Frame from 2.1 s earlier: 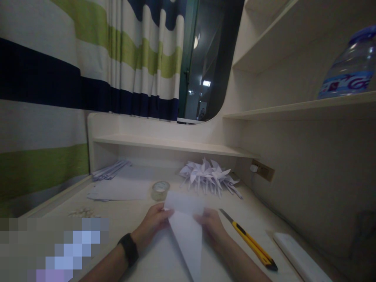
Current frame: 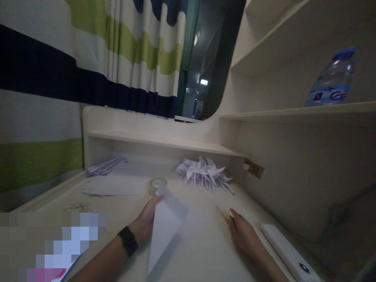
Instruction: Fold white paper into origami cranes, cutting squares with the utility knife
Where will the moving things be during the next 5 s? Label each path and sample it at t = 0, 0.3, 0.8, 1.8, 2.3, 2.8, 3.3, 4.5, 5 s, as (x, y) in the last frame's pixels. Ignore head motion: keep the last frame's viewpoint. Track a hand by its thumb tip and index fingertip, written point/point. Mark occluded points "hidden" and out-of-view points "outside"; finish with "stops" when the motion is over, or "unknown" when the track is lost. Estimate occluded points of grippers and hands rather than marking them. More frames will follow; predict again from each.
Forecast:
yellow utility knife: (230, 222) (229, 223) (214, 227) (214, 243) (221, 238) (223, 232) (238, 234) (213, 249) (209, 246)
white paper folded into a triangle: (165, 226) (163, 227) (159, 228) (173, 249) (180, 240) (180, 225) (181, 228) (179, 237) (180, 229)
right hand: (231, 219)/(229, 209) (224, 214)/(221, 204) (200, 204)/(200, 208) (198, 228)/(200, 219) (205, 222)/(207, 217) (208, 213)/(213, 209) (226, 236)/(224, 229) (211, 263)/(206, 254) (203, 261)/(203, 249)

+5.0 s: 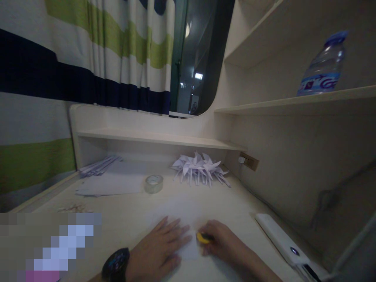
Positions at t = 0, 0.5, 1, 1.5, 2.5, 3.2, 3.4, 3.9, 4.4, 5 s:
yellow utility knife: (204, 238) (203, 246) (201, 248) (203, 249) (205, 258) (204, 253) (204, 252) (205, 259) (211, 257) (219, 262)
left hand: (180, 262)/(194, 239) (180, 260)/(192, 237) (180, 256)/(193, 241) (180, 257)/(195, 242) (181, 267)/(196, 255) (175, 253)/(187, 241) (175, 254)/(188, 241) (175, 254)/(187, 241) (177, 266)/(184, 238) (177, 252)/(183, 233)
right hand: (200, 252)/(200, 241) (206, 252)/(199, 246) (207, 252)/(197, 250) (209, 253)/(199, 253) (212, 266)/(203, 265) (209, 257)/(201, 254) (208, 257)/(201, 252) (209, 263)/(202, 260) (215, 262)/(209, 257) (221, 268)/(215, 264)

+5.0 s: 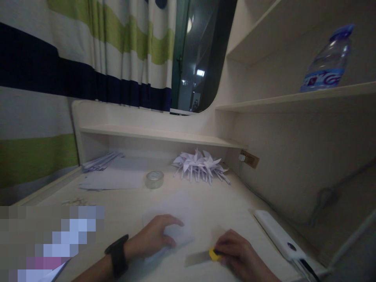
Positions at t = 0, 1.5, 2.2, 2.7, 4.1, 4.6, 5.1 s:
yellow utility knife: (216, 254) (200, 244) (194, 247) (191, 248) (179, 253) (174, 256) (169, 272)
left hand: (176, 244)/(182, 227) (178, 235)/(183, 230) (169, 247)/(183, 235) stops
right hand: (218, 259)/(213, 256) (200, 246)/(200, 244) (198, 252)/(191, 248) (193, 252)/(189, 254) (184, 253)/(181, 263) (178, 257)/(174, 265) (173, 277)/(170, 280)

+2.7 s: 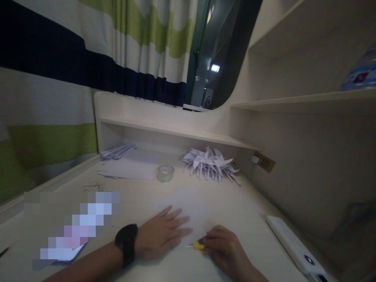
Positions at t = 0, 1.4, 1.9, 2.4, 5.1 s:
yellow utility knife: (201, 244) (191, 248) (186, 250) (180, 265) (238, 215)
left hand: (179, 242)/(193, 232) (179, 242)/(192, 233) (179, 243)/(192, 232) (180, 244)/(192, 231) (148, 192)/(157, 188)
right hand: (203, 249)/(199, 250) (195, 249)/(191, 258) (189, 252)/(185, 259) (183, 270)/(180, 272) unknown

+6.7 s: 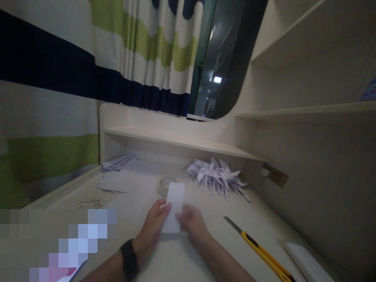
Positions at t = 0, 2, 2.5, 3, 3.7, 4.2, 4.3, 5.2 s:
white paper strip: (173, 208) (176, 218) (176, 216) (178, 215) (181, 213) (182, 213) (183, 211) (187, 207)
right hand: (176, 212)/(177, 207) (188, 215)/(184, 214) (188, 215)/(184, 214) unknown

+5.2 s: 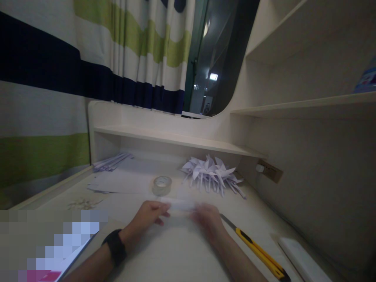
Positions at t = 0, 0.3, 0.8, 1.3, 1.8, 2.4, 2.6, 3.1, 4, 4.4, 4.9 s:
white paper strip: (180, 205) (178, 203) (179, 203) (176, 228) (178, 221) (177, 221) (176, 223) (177, 224) (179, 212) (181, 210) (181, 204)
left hand: (174, 204)/(171, 215) (172, 205)/(171, 209) (166, 198)/(163, 188) (171, 233)/(170, 228) (172, 210)/(174, 207) (171, 210)/(169, 214) (171, 212)/(171, 212) (173, 216)/(176, 214) (168, 200)/(171, 199) (175, 207)/(174, 211) (174, 206)/(174, 210)
right hand: (195, 204)/(193, 209) (195, 207)/(193, 209) (193, 208)/(193, 211) (190, 211)/(193, 198) (183, 219)/(184, 228) (189, 217)/(188, 216) (189, 219)/(189, 221) (189, 219)/(185, 214) (192, 209)/(188, 210) (192, 208)/(191, 212) (192, 208)/(192, 209)

